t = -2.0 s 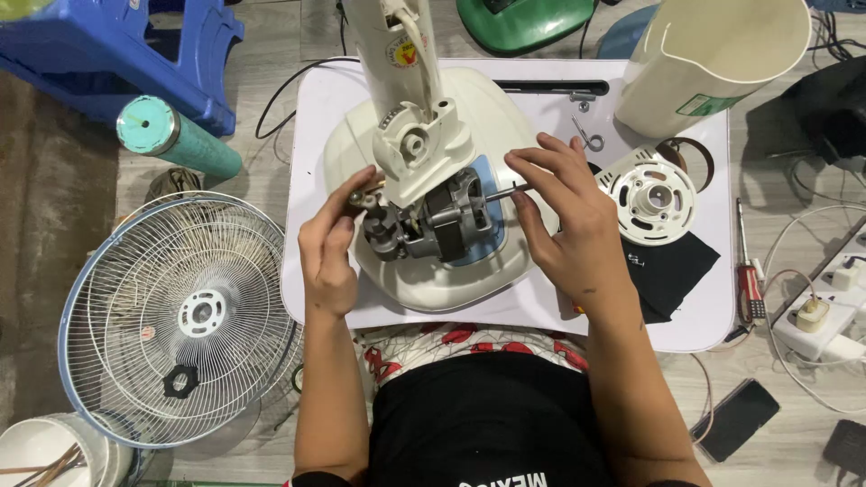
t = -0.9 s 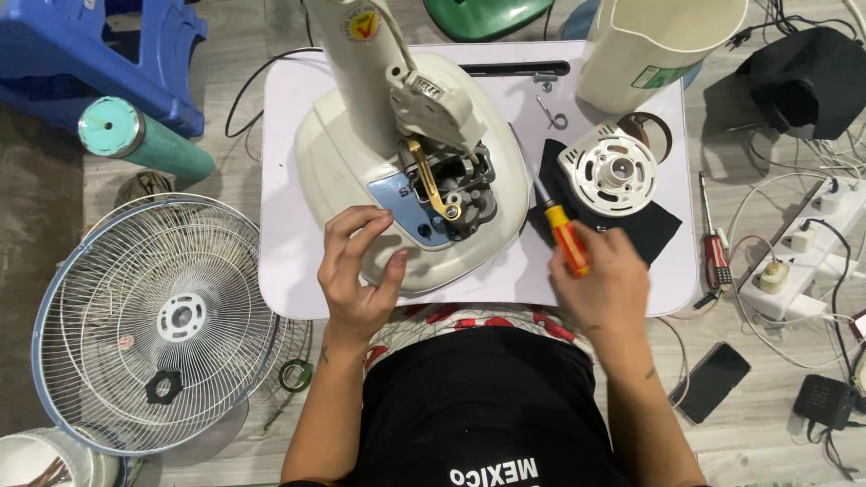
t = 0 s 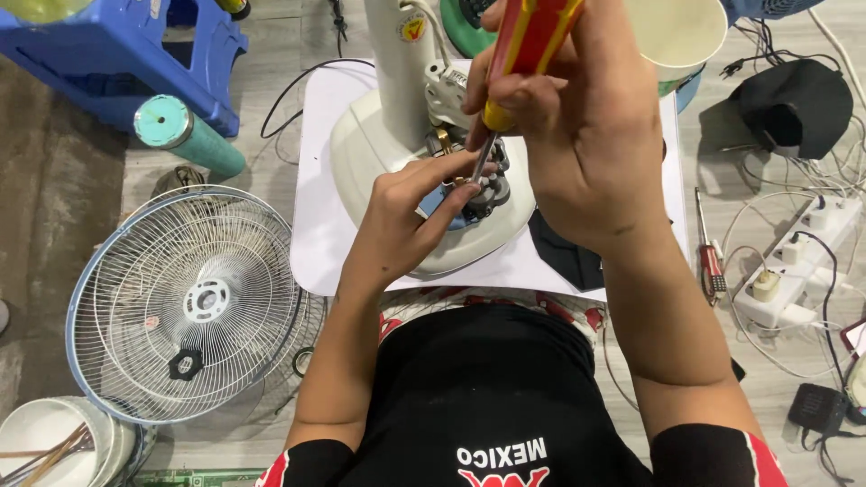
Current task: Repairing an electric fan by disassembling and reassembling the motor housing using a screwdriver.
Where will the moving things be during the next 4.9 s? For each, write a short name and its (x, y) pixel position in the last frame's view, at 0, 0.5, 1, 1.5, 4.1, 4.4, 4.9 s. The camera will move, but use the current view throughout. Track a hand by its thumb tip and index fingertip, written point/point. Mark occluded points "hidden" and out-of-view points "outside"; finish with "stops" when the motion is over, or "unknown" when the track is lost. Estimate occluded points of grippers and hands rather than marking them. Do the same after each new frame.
yellow and red screwdriver: (514, 68) (477, 71) (440, 71) (415, 79) (491, 150) (484, 90) (409, 50)
left hand: (472, 190)/(481, 155) (477, 184)/(485, 157) (468, 182)/(469, 162) (456, 179)/(461, 178) outside/(456, 72) (447, 31)/(481, 51) (454, 8)/(460, 42)
right hand: (515, 65)/(504, 28) (466, 69)/(463, 20) (404, 117)/(457, 22) (429, 135)/(445, 110) (448, 208)/(495, 102) (499, 174)/(518, 96) (464, 160)/(464, 151)

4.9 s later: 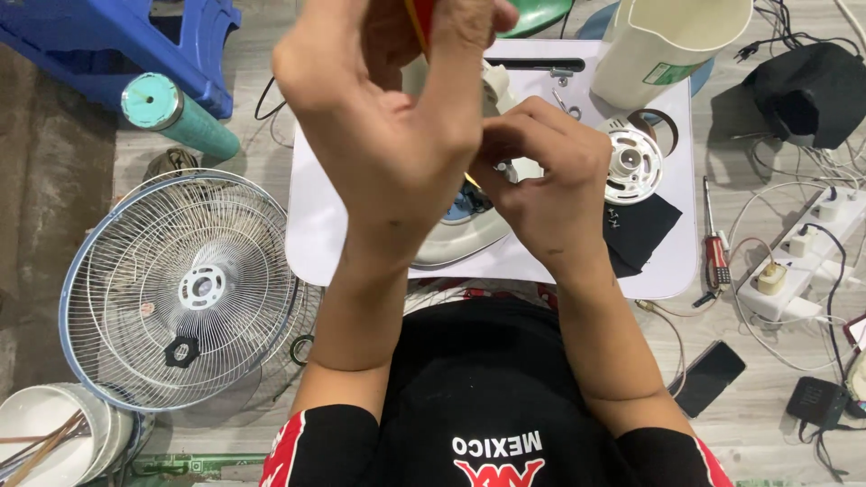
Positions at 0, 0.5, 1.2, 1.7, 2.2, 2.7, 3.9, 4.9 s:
yellow and red screwdriver: (422, 24) (436, 32) (436, 45) (442, 37) (473, 61) (506, 41) (460, 38) (428, 55)
fan motor assembly with white bracket: (476, 183) (467, 181) (481, 191) (475, 179) (469, 171) (470, 169) (477, 188) (476, 159)
left hand: outside/(475, 18) outside/(452, 50) (496, 29)/(467, 28) (494, 31)/(492, 43) (493, 55)/(502, 21) (517, 62)/outside (517, 33)/(487, 2) (430, 65)/(418, 7)
right hand: (470, 150)/(471, 141) (466, 152)/(463, 155) (497, 157)/(494, 164) (481, 147)/(476, 153) (462, 154)/(450, 139) (478, 151)/(470, 147) (492, 162)/(468, 113) (448, 151)/(451, 133)

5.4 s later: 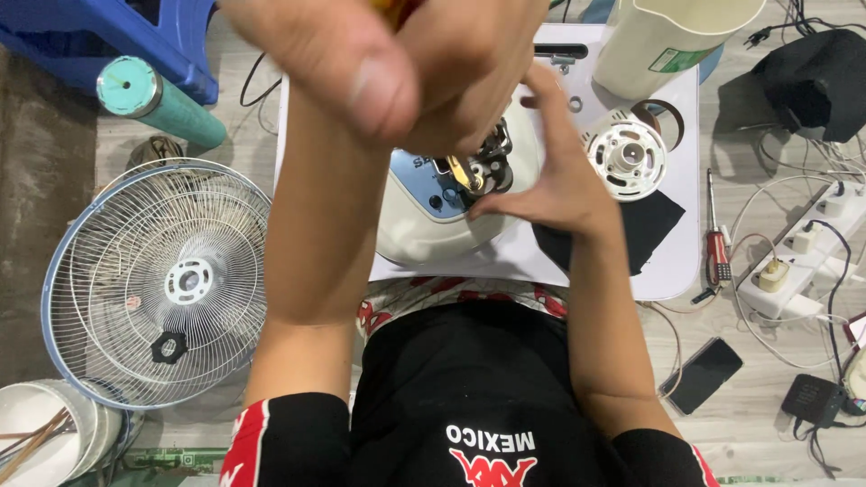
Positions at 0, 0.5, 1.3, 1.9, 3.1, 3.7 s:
fan motor assembly with white bracket: (476, 160) (475, 149) (483, 157) (480, 150) (475, 147) (469, 179)
right hand: (473, 196)/(504, 82) (445, 174)/(463, 85) (443, 177)/(476, 85) (461, 193)/(476, 78) outside outside

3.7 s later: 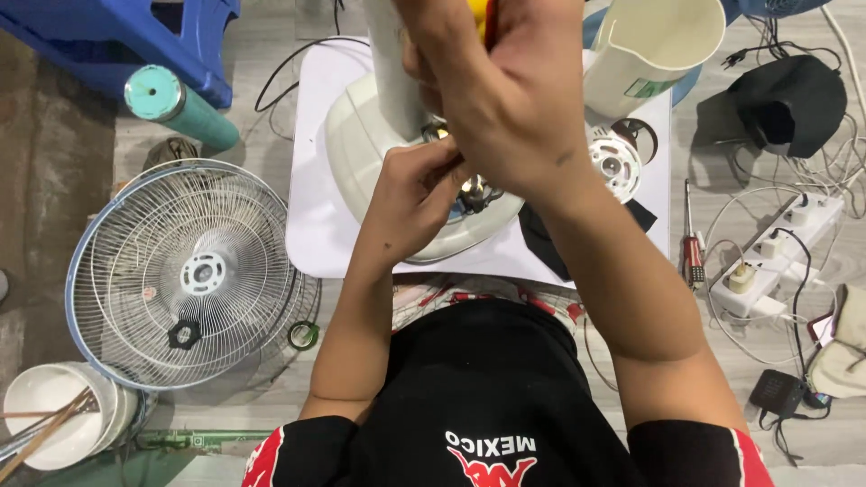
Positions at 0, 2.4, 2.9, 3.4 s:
yellow and red screwdriver: (479, 19) hidden hidden (435, 103)
left hand: (475, 160)/(479, 164) (480, 165)/(485, 163) (483, 167)/(476, 158) (467, 162)/(460, 173)

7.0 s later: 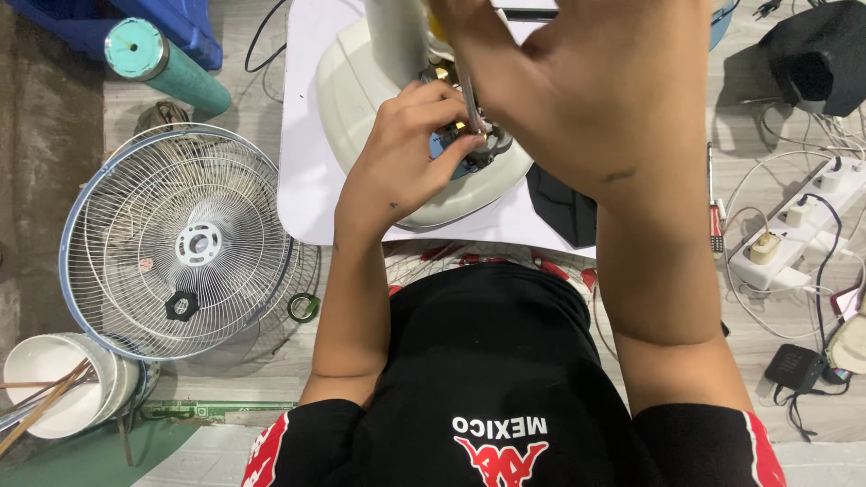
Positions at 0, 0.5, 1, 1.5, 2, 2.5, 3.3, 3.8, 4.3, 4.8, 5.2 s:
yellow and red screwdriver: hidden hidden (820, 74) (644, 237) (746, 116) (715, 44) (745, 220) (533, 168) (512, 153) (557, 126) (524, 63)
fan motor assembly with white bracket: (476, 129) (477, 129) (480, 106) (479, 113) (479, 113) (479, 113) (476, 110) (480, 103) (473, 95) stops
left hand: (480, 138)/(474, 139) (487, 132)/(464, 133) (496, 156)/(488, 145) (582, 233)/(586, 230) (578, 226)/(573, 211) (554, 211)/(550, 205) (479, 144)/(469, 111) (470, 112)/(477, 108) (448, 112)/(460, 106) (408, 66)/(405, 46) (445, 59)/(435, 48)

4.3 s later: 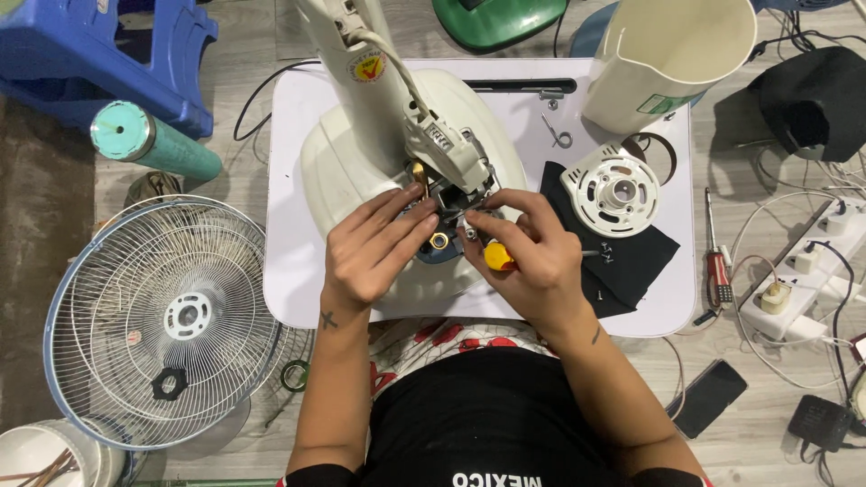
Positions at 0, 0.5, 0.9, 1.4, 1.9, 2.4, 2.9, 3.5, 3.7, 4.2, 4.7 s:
yellow and red screwdriver: (502, 256) (547, 242) (508, 177) (489, 204) (522, 244) (466, 228) (475, 209) (497, 213) (492, 214) (534, 162) (532, 132)
fan motor assembly with white bracket: (457, 203) (459, 205) (457, 202) (447, 204) (425, 214) (421, 207) (420, 208) (424, 208) (445, 209) (470, 186) (481, 193)
left hand: (431, 227)/(443, 219) (389, 176)/(384, 155) (427, 166)/(417, 150) (411, 162)/(409, 133) (437, 222)/(412, 159) (396, 169)/(387, 182) (410, 168)/(392, 191) (430, 183)/(396, 177) (463, 226)/(424, 175) (394, 177)/(388, 136) (432, 187)/(394, 124)
right hand: (476, 227)/(467, 216) (473, 230)/(498, 173) (456, 160)/(463, 135) (447, 180)/(453, 146) (458, 225)/(442, 199) (414, 247)/(447, 147) (425, 240)/(444, 161) (449, 227)/(457, 156) (443, 233)/(459, 147) (458, 169)/(481, 92) (475, 142)/(467, 121)

